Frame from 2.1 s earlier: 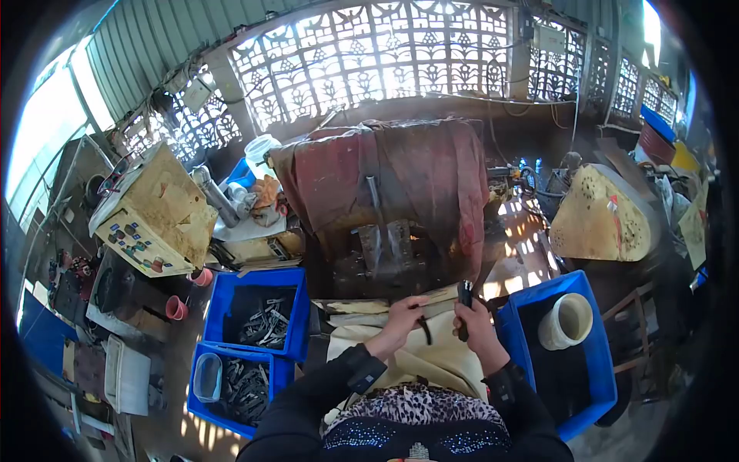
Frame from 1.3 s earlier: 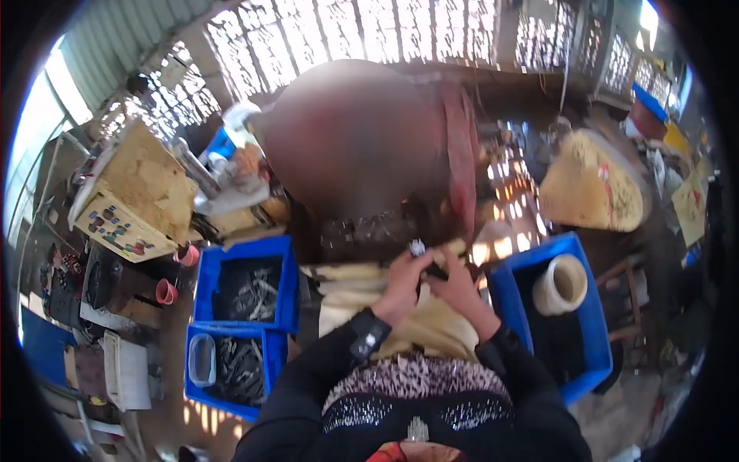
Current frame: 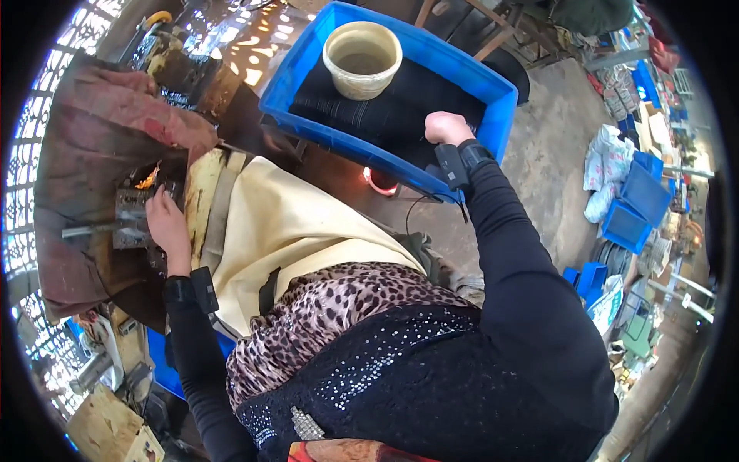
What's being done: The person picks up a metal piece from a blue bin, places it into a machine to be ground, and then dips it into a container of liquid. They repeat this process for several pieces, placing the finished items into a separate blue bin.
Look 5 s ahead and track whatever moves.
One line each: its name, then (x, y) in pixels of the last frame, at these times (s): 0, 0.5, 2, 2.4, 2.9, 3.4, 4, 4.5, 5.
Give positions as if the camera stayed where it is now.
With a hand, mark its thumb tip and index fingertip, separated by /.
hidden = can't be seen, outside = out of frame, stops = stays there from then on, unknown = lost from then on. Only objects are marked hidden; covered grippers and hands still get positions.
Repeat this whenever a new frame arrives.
stack of dark metal blades: (394, 107) (412, 113) (362, 70) (455, 80) (469, 107) (464, 101) (463, 101) hidden hidden
right hand: (436, 134)/(433, 133) (426, 124)/(426, 129) (377, 79)/(388, 81) (448, 86)/(452, 95) (460, 109)/(464, 121) (455, 106)/(460, 114) (454, 105)/(461, 113) (453, 104)/(469, 110) (459, 104)/(478, 113)

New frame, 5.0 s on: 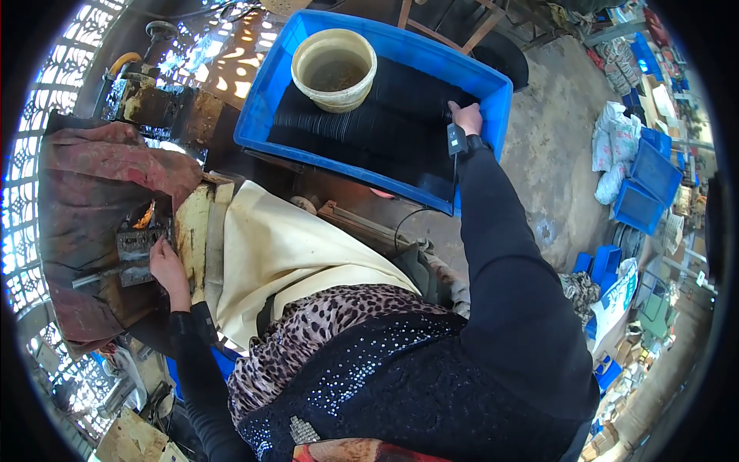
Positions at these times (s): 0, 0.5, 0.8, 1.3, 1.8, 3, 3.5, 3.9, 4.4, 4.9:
metal clamp with rod lever: (97, 277) (97, 277) (97, 277) (97, 277) (97, 277) (102, 256) (159, 306) (195, 295) (199, 305) (199, 305)
dark metal blade with holes: hidden hidden hidden hidden hidden (67, 264) (167, 310) (230, 322) (147, 251) (156, 282)
right hand: (451, 102)/(473, 108) (455, 119)/(470, 105) (447, 126)/(460, 105) (445, 118)/(459, 104) (216, 175)/(212, 161) (73, 264)/(72, 248) (167, 309)/(157, 309) (228, 306)/(215, 312) (150, 264)/(154, 266) (145, 275)/(145, 272)

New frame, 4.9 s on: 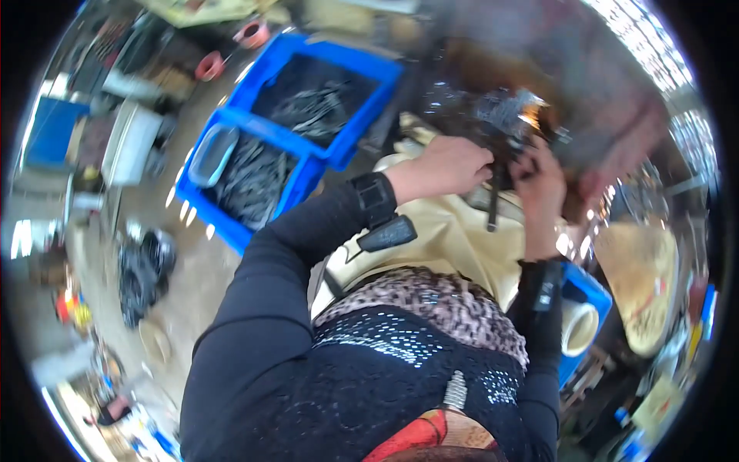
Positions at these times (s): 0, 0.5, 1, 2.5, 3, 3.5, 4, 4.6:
metal clamp with rod lever: (493, 206) (493, 206) (493, 206) (493, 206) (493, 206) (493, 206) (510, 186) (546, 70)
dark metal blade with holes: (520, 147) (569, 160) (570, 162) (557, 150) (557, 153) (556, 151) (564, 156) (576, 260)
gray metal blade blank: hidden hidden (310, 98) (496, 128) (499, 131) (497, 130) hidden hidden
left hand: (476, 165)/(472, 159) (323, 108)/(322, 114) (334, 118)/(328, 123) (470, 115)/(488, 119) (472, 117)/(486, 124) (467, 112)/(480, 119) (477, 220)/(498, 226) (549, 57)/(551, 45)
right hand: (539, 149)/(531, 138) (562, 170)/(568, 164) (560, 173)/(569, 169) (552, 165)/(559, 163) (551, 167)/(557, 166) (551, 168)/(557, 168) (559, 169)/(558, 169) (570, 257)/(567, 256)

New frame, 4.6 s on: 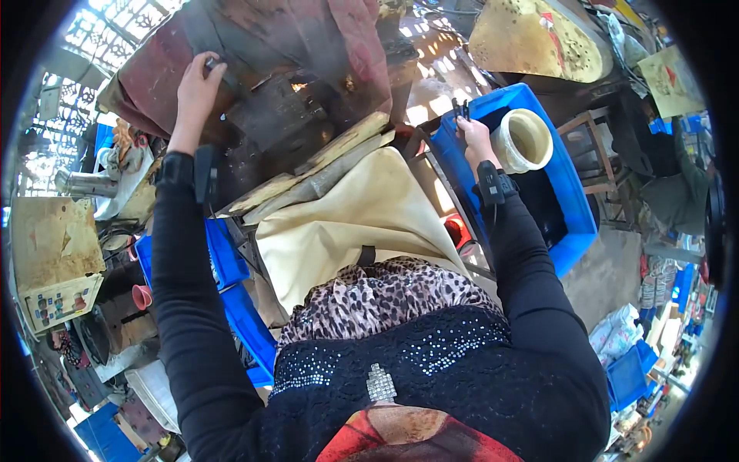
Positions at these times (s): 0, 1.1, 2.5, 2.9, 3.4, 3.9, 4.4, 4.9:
gray metal blade blank: hidden hidden hidden hidden (227, 306) (165, 266) (231, 146) (235, 149)
left hand: (220, 65)/(214, 56) (211, 134)/(200, 128) (188, 250)/(179, 243) (229, 341)/(227, 338) (234, 312)/(237, 317) (179, 279)/(176, 273) (250, 163)/(244, 139) (253, 166)/(255, 164)
right hand: (456, 117)/(454, 120) (380, 106)/(381, 96) (339, 110)/(352, 108) (345, 97)/(355, 93) (344, 98)/(354, 92) (356, 98)/(367, 96) (345, 105)/(357, 105) (238, 35)/(252, 12)

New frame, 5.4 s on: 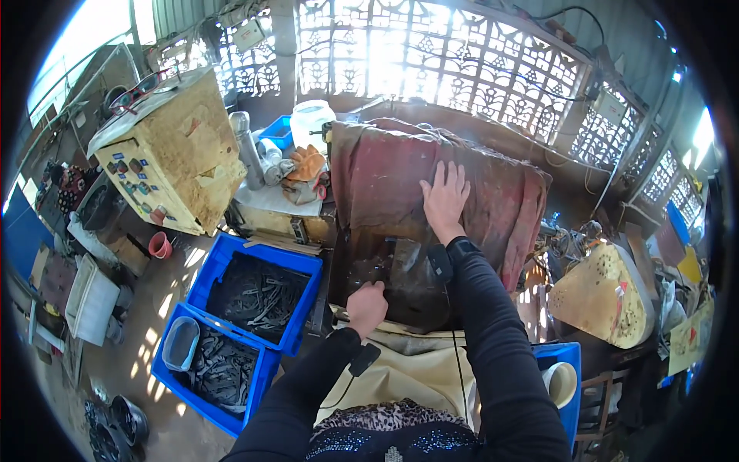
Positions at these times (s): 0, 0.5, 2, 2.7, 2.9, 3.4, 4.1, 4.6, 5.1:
metal clamp with rod lever: hidden hidden hidden hidden hidden (422, 330) (417, 344) stops
gray metal blade blank: (376, 275) (382, 275) (379, 275) (375, 272) (375, 258) hidden hidden hidden hidden
left hand: (379, 297)/(380, 294) (378, 298)/(380, 295) (377, 299)/(381, 296) (375, 293)/(380, 286) (371, 286)/(379, 272) (378, 288)/(381, 285) (376, 289)/(375, 290) (376, 288)/(376, 288) (383, 288)/(382, 288)
right hand: (425, 183)/(444, 164) (424, 181)/(439, 163) (427, 183)/(438, 164) (438, 197)/(448, 178) (427, 258)/(430, 238) (401, 358)/(395, 347) (431, 295)/(438, 285) (422, 290)/(424, 290) (428, 290)/(428, 290)

